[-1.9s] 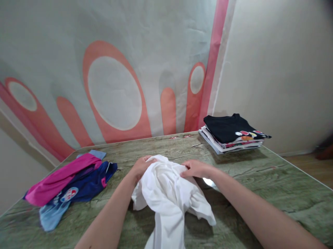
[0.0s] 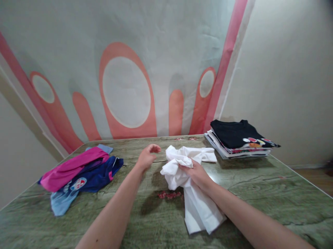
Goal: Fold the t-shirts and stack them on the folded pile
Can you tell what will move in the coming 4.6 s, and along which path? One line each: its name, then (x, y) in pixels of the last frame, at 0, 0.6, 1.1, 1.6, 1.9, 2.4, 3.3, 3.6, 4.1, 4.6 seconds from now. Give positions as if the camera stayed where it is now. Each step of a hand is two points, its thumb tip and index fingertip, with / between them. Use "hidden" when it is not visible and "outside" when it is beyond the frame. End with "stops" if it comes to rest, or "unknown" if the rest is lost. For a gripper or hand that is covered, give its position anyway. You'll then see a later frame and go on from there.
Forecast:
white t-shirt with cartoon print: (188, 181) (192, 186) (194, 189) (177, 184) (170, 185) (171, 182) (169, 175) (171, 174) (173, 181) (174, 203)

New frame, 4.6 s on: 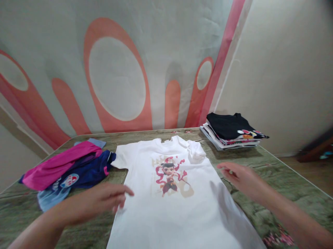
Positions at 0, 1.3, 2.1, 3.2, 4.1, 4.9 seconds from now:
white t-shirt with cartoon print: (174, 194) (171, 181) (170, 180) (171, 179) (170, 185) (170, 181)
left hand: (126, 199)/(129, 196) (150, 139)/(149, 139) (146, 127)/(144, 128) (140, 126)/(141, 128) (140, 137)/(139, 138) (144, 132)/(146, 131)
right hand: (223, 175)/(217, 171) (183, 135)/(181, 135) (190, 126)/(190, 125) (195, 123)/(193, 123) (189, 132)/(190, 133) (190, 127)/(187, 125)

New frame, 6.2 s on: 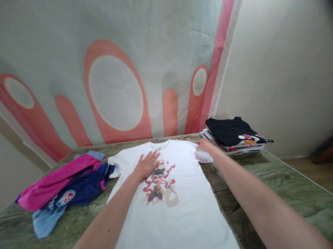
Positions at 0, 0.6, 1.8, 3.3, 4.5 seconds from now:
white t-shirt with cartoon print: (165, 196) (169, 191) (170, 190) (160, 188) (170, 187)
left hand: (158, 162)/(160, 154) (161, 155)/(161, 149) (173, 160)/(174, 153) (196, 164)/(198, 157) (201, 175)/(204, 172)
right hand: (198, 148)/(199, 146) (176, 158)/(174, 152) unknown

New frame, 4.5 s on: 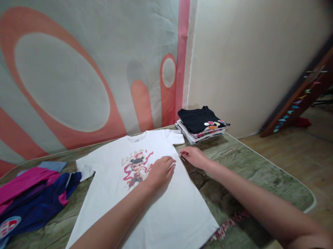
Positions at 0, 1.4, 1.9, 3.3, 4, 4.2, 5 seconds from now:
left hand: (172, 167)/(176, 163) (167, 170)/(168, 160) (143, 160)/(143, 153) (175, 175)/(176, 162) (176, 176)/(180, 169) (173, 171)/(175, 170) (169, 173)/(170, 175)
right hand: (184, 156)/(179, 157) (189, 183)/(187, 175) (191, 184)/(190, 176) (182, 165)/(180, 162) (184, 158)/(179, 160) (184, 157)/(180, 159) (180, 161)/(176, 159)

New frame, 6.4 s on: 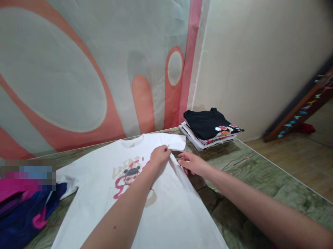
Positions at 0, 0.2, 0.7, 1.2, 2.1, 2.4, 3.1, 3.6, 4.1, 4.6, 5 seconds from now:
left hand: (170, 151)/(169, 154) (171, 149)/(170, 152) (174, 149)/(173, 152) (176, 149)/(174, 150) (183, 175)/(190, 174) (176, 178)/(183, 180) (176, 177)/(181, 176) (171, 160)/(168, 158) (171, 159)/(169, 159) (170, 151)/(169, 152) (172, 152)/(176, 151)
right hand: (180, 164)/(178, 160) (180, 168)/(180, 166) (177, 158)/(178, 160) (181, 160)/(180, 159) (185, 159)/(182, 160) (184, 159)/(181, 160) (178, 165)/(176, 165) (175, 177)/(171, 168) (175, 179)/(172, 176) (176, 175)/(180, 173) (199, 196)/(194, 180)

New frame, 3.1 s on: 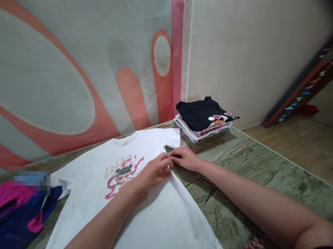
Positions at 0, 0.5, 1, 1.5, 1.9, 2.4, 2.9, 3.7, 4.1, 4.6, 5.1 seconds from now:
left hand: (167, 172)/(171, 171) (162, 156)/(160, 154) (163, 155)/(161, 154) (162, 146)/(161, 147) (164, 146)/(169, 146) (165, 144)/(167, 146) (167, 143)/(168, 145) (169, 144)/(170, 145) (170, 146)/(171, 147) (169, 146)/(171, 146) (142, 146)/(140, 146)
right hand: (170, 159)/(168, 160) (167, 172)/(163, 163) (167, 174)/(164, 171) (168, 170)/(172, 168) (190, 189)/(185, 173) (206, 207)/(204, 214) (194, 174)/(191, 176) (196, 191)/(192, 195) (205, 200)/(208, 207) (205, 202)/(203, 202) (203, 172)/(201, 178)

